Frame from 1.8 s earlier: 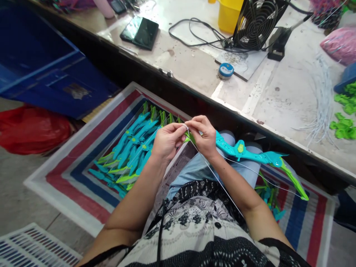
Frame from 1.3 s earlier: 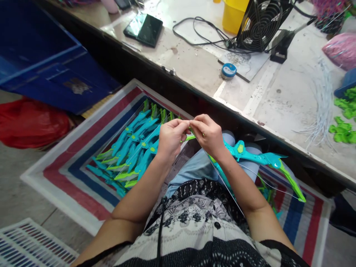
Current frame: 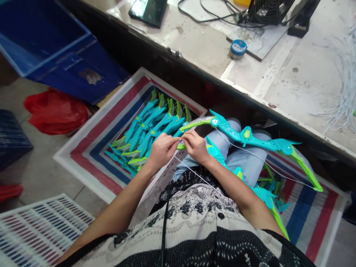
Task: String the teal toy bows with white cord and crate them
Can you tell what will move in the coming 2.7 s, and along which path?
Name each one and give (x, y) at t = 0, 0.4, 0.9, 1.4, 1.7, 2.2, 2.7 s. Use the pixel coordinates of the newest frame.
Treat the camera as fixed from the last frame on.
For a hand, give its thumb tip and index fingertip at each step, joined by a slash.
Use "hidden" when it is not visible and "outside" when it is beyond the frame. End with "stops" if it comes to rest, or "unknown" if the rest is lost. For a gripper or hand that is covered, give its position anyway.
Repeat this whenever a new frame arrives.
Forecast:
teal and green toy bow: (246, 136) (246, 136) (246, 136) (246, 136) (244, 133) (249, 145) (250, 145)
white cord: (197, 174) (204, 174) (215, 180) stops
white cord: (266, 162) (266, 162) (258, 156) (270, 163) (285, 154) (302, 142) (278, 143)
left hand: (180, 141)/(182, 144) (185, 136)/(186, 137) (176, 137)/(177, 136) (228, 129)/(227, 131) (238, 130)/(234, 132) (215, 110)/(210, 112) (212, 94)/(212, 98)
right hand: (182, 138)/(179, 140) (190, 132)/(187, 133) (234, 148)/(233, 150) (230, 150)/(229, 153) (228, 134)/(228, 125) (243, 146)/(237, 135) (243, 146)/(237, 135)

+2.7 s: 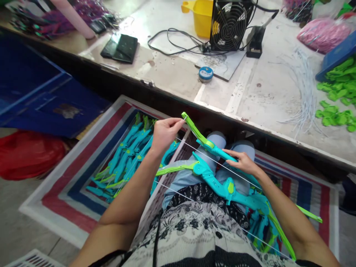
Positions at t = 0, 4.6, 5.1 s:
white cord: (236, 175) (248, 218) (248, 218)

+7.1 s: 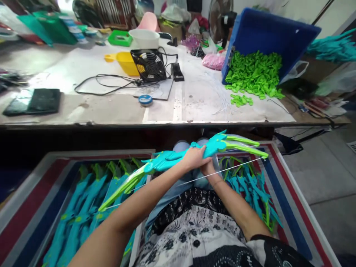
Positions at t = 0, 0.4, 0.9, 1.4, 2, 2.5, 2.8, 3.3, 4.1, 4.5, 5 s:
teal and green toy bow: (190, 157) (192, 174) (193, 172) stops
small green plastic cap: hidden hidden hidden (217, 128) (192, 150) stops
small green plastic cap: hidden hidden hidden hidden hidden hidden hidden (241, 101) (198, 171) stops
left hand: (211, 157)/(205, 146) (212, 172)/(208, 159) unknown

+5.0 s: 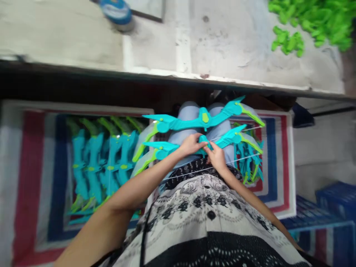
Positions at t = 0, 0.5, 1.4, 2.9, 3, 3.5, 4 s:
teal and green toy bow: (204, 145) (207, 146) (207, 123) (187, 146) (188, 146) (132, 174) (101, 174)
teal and green toy bow: (205, 119) (205, 119) (203, 118) (184, 143) (185, 142) (129, 169) (96, 168)
white cord: (200, 171) (200, 171) (208, 153) (176, 127) (184, 126) (113, 152) (72, 186)
white cord: (218, 137) (218, 137) (207, 147) (177, 120) (185, 120) (109, 147) (66, 181)
small green plastic cap: (205, 145) (205, 146) (207, 123) (186, 146) (188, 145) (129, 175) (97, 174)
left hand: (208, 143)/(205, 140) (206, 152)/(200, 141) (198, 131)/(199, 107) (173, 155)/(173, 138) (173, 151)/(174, 141) (128, 184)/(122, 179) (100, 180)/(93, 183)
right hand: (204, 146)/(204, 142) (212, 152)/(212, 144) (218, 121)/(211, 115) (211, 144)/(201, 136) (211, 146)/(204, 136) (187, 118)/(177, 108) (133, 88)/(121, 79)

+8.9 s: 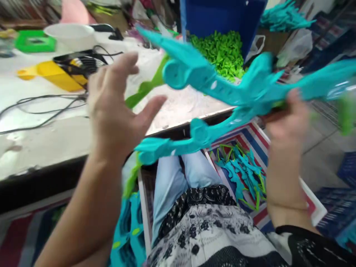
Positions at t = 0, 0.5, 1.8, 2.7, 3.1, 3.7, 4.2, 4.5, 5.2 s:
teal and green toy bow: hidden (183, 163) (186, 150) (185, 151) (184, 153) (185, 151) stops
small green plastic cap: hidden hidden (207, 88) (189, 145) (187, 149) stops
small green plastic cap: hidden hidden hidden hidden hidden hidden hidden (211, 85) (194, 152)
left hand: (167, 104)/(139, 62) (165, 170)/(159, 160) (185, 148)/(184, 144) (186, 145)/(187, 144) (186, 144)/(187, 144) (187, 146)/(187, 147) (189, 145)/(188, 146) (189, 145)/(187, 144) (195, 149)/(194, 155)

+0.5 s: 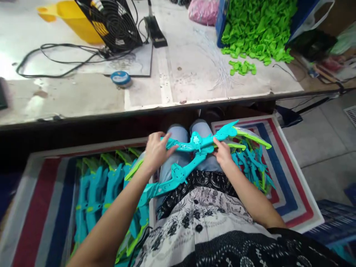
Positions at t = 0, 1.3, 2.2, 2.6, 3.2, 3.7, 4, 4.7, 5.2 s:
teal and green toy bow: (196, 143) (199, 132) stops
small green plastic cap: hidden (236, 67) (205, 127) (201, 130) stops
small green plastic cap: hidden hidden hidden hidden hidden hidden (242, 64) (210, 134) (207, 156)
left hand: (177, 145)/(173, 135) (200, 129)/(198, 125) (201, 126)/(202, 125) (201, 126)/(202, 126) (203, 128)/(201, 128) (204, 127)/(202, 127) (204, 127)/(201, 126) (213, 132)/(209, 138) (181, 169)/(175, 166)
right hand: (213, 138)/(215, 141) (235, 71)/(234, 74) (201, 126)/(202, 128) (199, 129)/(200, 129) (197, 133)/(200, 129) (239, 69)/(237, 70) (237, 64)/(238, 64) (210, 136)/(208, 133) (206, 156)/(206, 155)

